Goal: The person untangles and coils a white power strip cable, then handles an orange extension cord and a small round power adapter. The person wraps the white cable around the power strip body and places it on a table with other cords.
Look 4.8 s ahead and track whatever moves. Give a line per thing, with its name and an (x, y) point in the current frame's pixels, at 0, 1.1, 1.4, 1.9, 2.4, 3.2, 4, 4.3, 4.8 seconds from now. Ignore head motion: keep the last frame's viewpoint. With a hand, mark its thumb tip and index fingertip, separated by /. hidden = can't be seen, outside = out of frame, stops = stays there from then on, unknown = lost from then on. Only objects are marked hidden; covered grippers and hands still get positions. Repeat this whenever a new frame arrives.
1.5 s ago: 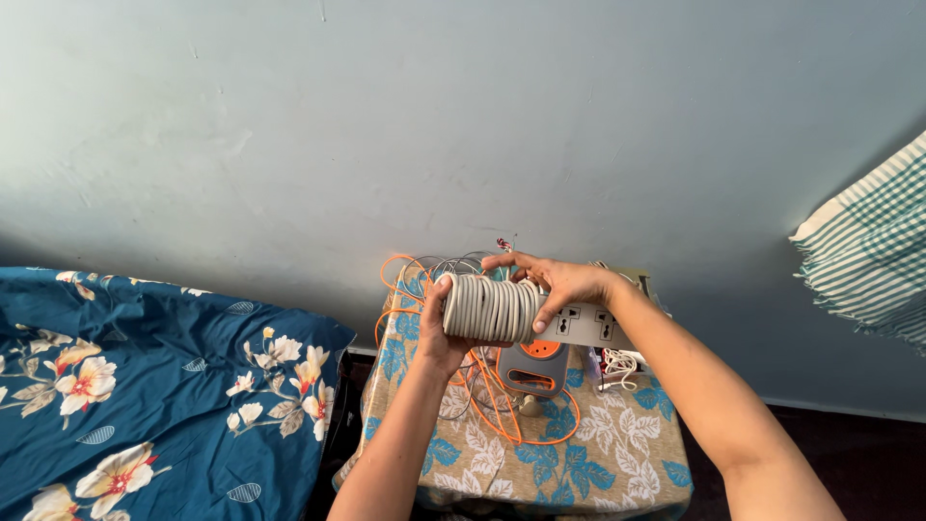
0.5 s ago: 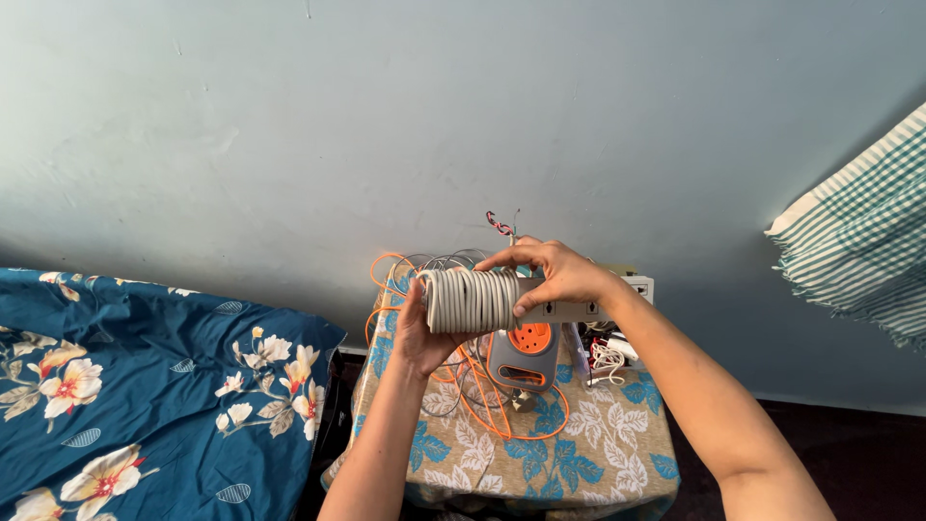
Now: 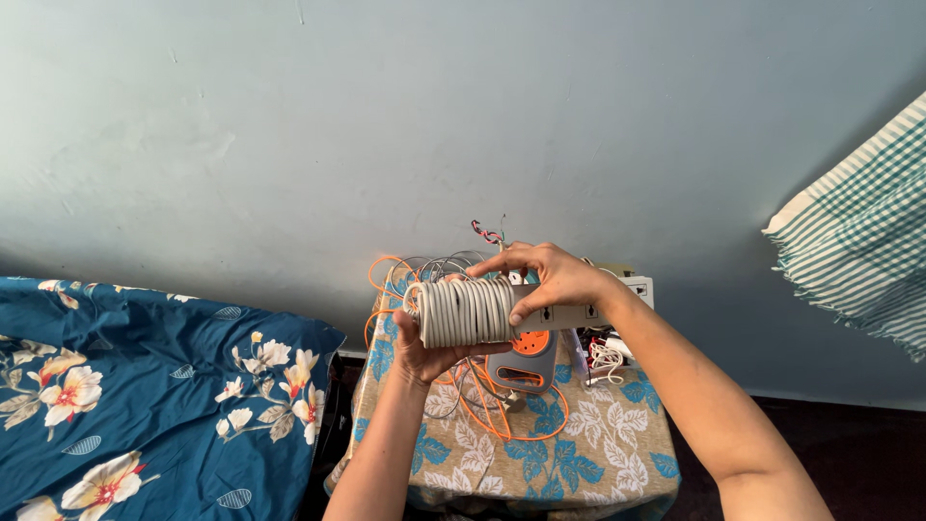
white power strip with coiled cable: (509, 310) (506, 316) (503, 313) (497, 306) (472, 269) (484, 248) (524, 274) (509, 276) (483, 251)
left hand: (394, 317)/(460, 277) (416, 302)/(449, 277) (426, 299)/(452, 276) (418, 296)/(441, 269) (451, 282)/(429, 244) (406, 293)/(407, 255) (435, 296)/(451, 257) (429, 292)/(442, 256) (441, 274)/(430, 239)
right hand: (516, 332)/(475, 276) (509, 327)/(514, 278) (511, 297)/(493, 245) (528, 254)/(521, 262) (524, 228)/(510, 229) (545, 227)/(517, 231) (551, 241)/(543, 238) (545, 235)/(545, 232) (524, 248)/(526, 259)

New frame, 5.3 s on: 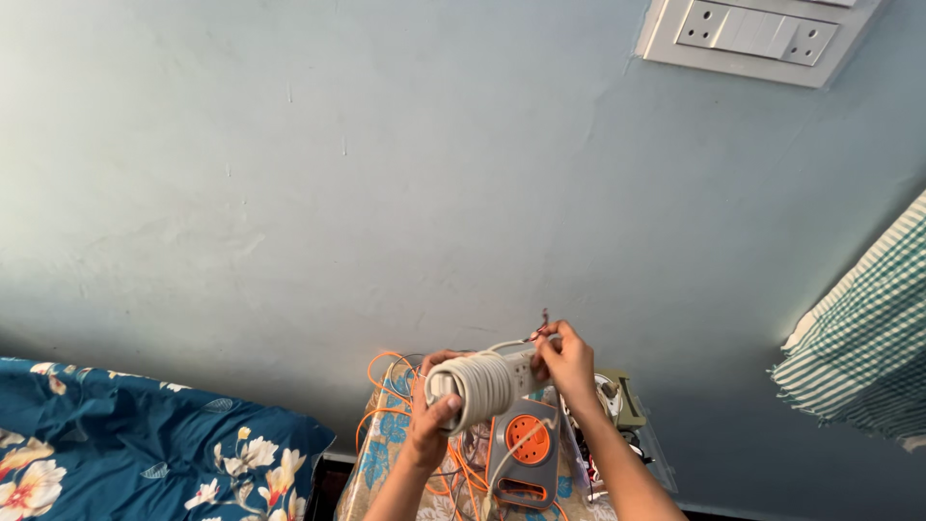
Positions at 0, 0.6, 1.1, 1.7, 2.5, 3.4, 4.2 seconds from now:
white power strip with coiled cable: (508, 373) (515, 342) (507, 333) (519, 380) (504, 375) (482, 317) (492, 309)
left hand: (453, 401)/(456, 357) (453, 380)/(448, 331) (397, 355)/(439, 331) (401, 351)/(455, 336) (430, 351)/(448, 333) (391, 329)/(413, 311) (381, 347)/(423, 310)
right hand: (536, 336)/(535, 337) (547, 362)/(536, 330) (523, 382)/(511, 359) (527, 389)/(527, 379) (491, 336)/(507, 331) (507, 344)/(498, 315) (516, 358)/(503, 351)

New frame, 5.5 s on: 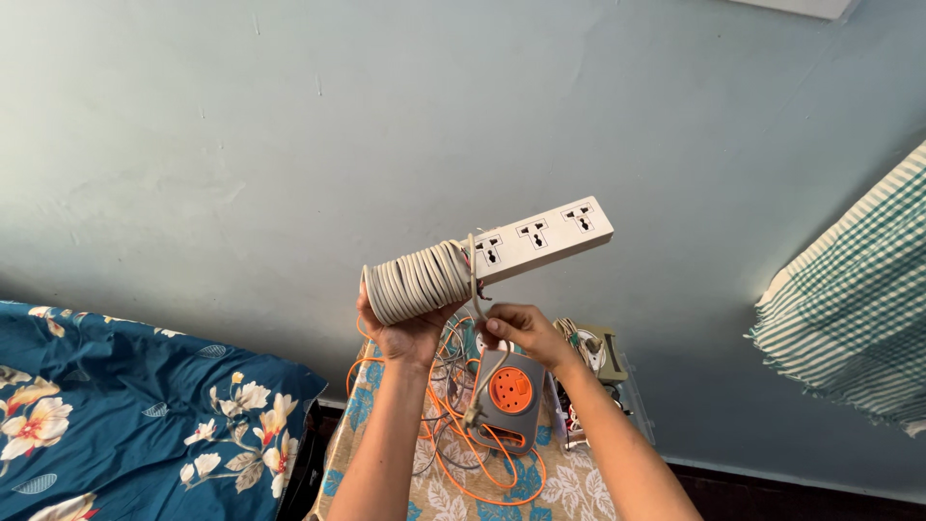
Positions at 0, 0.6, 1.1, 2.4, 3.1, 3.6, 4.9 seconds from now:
white power strip with coiled cable: (476, 262) (478, 267) (487, 276) (505, 272) (521, 309) (534, 347) (492, 281)
left hand: (356, 293)/(406, 261) (353, 293)/(403, 261) (368, 289)/(423, 268) (398, 313)/(446, 278) (403, 315)/(461, 287) (419, 309)/(471, 300) (401, 324)/(428, 302)
right hand: (489, 322)/(482, 326) (489, 293)/(482, 294) (492, 305)/(493, 311) (517, 309)/(523, 329) (518, 320)/(516, 310) (519, 324)/(528, 314) (512, 320)/(503, 289)

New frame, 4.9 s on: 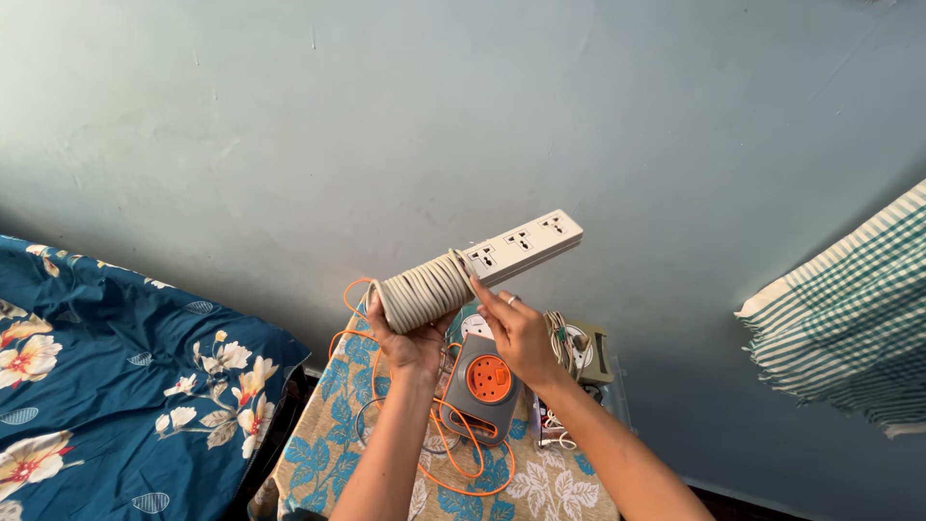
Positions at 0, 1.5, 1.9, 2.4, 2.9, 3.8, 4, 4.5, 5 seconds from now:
white power strip with coiled cable: (469, 268) (488, 296) (489, 333) (487, 316) (478, 326) (505, 349) stops
left hand: (370, 301)/(405, 282) (366, 292)/(420, 276) (393, 282)/(437, 287) (489, 319)/(459, 301) (476, 329)/(473, 302) (507, 359)/(452, 294) (506, 363)/(449, 295) (518, 349)/(479, 307) (502, 334)/(493, 325)
right hand: (482, 310)/(477, 277) (501, 308)/(499, 262) (526, 325)/(493, 276) (501, 317)/(518, 274) (531, 310)/(537, 279) (490, 335)/(496, 322) (489, 333)/(502, 324) (493, 301)/(495, 297) (508, 280)/(500, 267)

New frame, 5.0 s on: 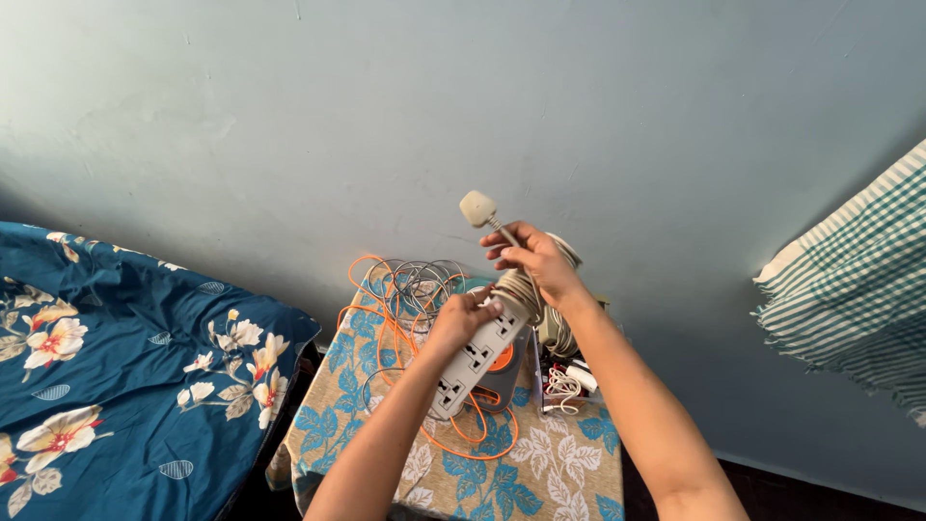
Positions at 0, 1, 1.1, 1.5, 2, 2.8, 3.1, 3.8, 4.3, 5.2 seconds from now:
white power strip with coiled cable: (503, 318) (468, 294) (467, 292) (471, 284) (473, 289) (478, 289) (489, 303) (563, 324) (575, 326) (589, 311)
olive green cord reel: (564, 331) (564, 331) (564, 331) (564, 331) (564, 331) (564, 331) (564, 331) (564, 331) (564, 331) (588, 279)
left hand: (500, 307)/(492, 299) (460, 272)/(460, 263) (459, 270)/(460, 260) (459, 264)/(453, 252) (465, 271)/(457, 258) (468, 273)/(460, 260) (478, 285)/(476, 273) (551, 316)/(551, 303) (569, 316)/(554, 305) (581, 299)/(577, 288)
right hand: (503, 252)/(495, 240) (512, 279)/(506, 297) (501, 293)/(499, 306) (480, 304)/(480, 320) (475, 313)/(488, 324) (484, 326)/(501, 337) (556, 272)/(547, 290) (619, 333)/(593, 339) (621, 335)/(601, 360) (588, 349)/(597, 323)

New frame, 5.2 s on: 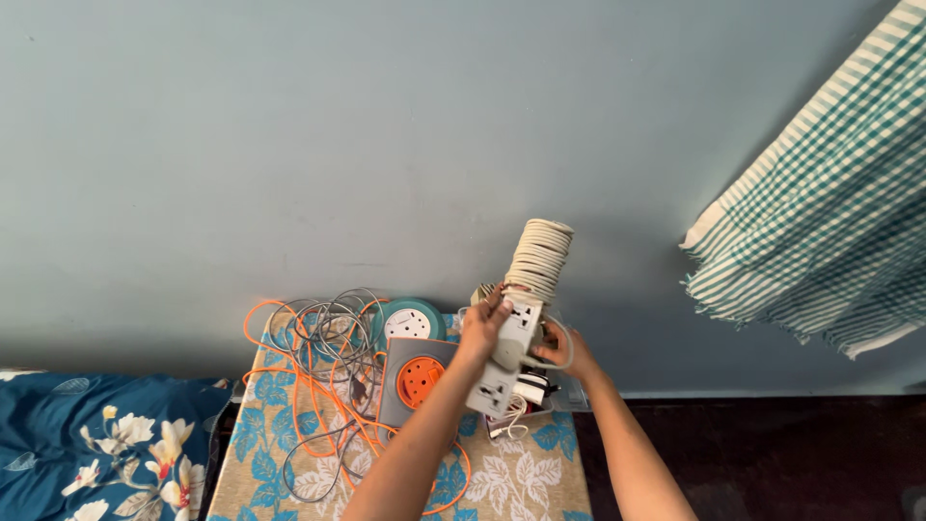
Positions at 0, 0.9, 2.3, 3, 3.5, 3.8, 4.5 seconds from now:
white power strip with coiled cable: (521, 314) (505, 319) (514, 329) (504, 324) (508, 331) stops
gray and orange extension reel with orange cord: (415, 386) (415, 386) (415, 386) (415, 386) (399, 397) (410, 389) (412, 390)
olive green cord reel: (495, 304) (527, 321) (470, 328) stops
left hand: (507, 308)/(502, 293) (494, 307)/(488, 300) (509, 331)/(478, 295) (414, 346)/(400, 324) (339, 388)/(328, 373) (338, 407)/(329, 391) (358, 440)/(357, 402)
right hand: (532, 351)/(536, 318) (532, 350)/(540, 325) (579, 339)/(580, 316) (521, 331)/(515, 315) (410, 401)/(411, 386) (409, 411)/(422, 384) (401, 458)/(449, 383)

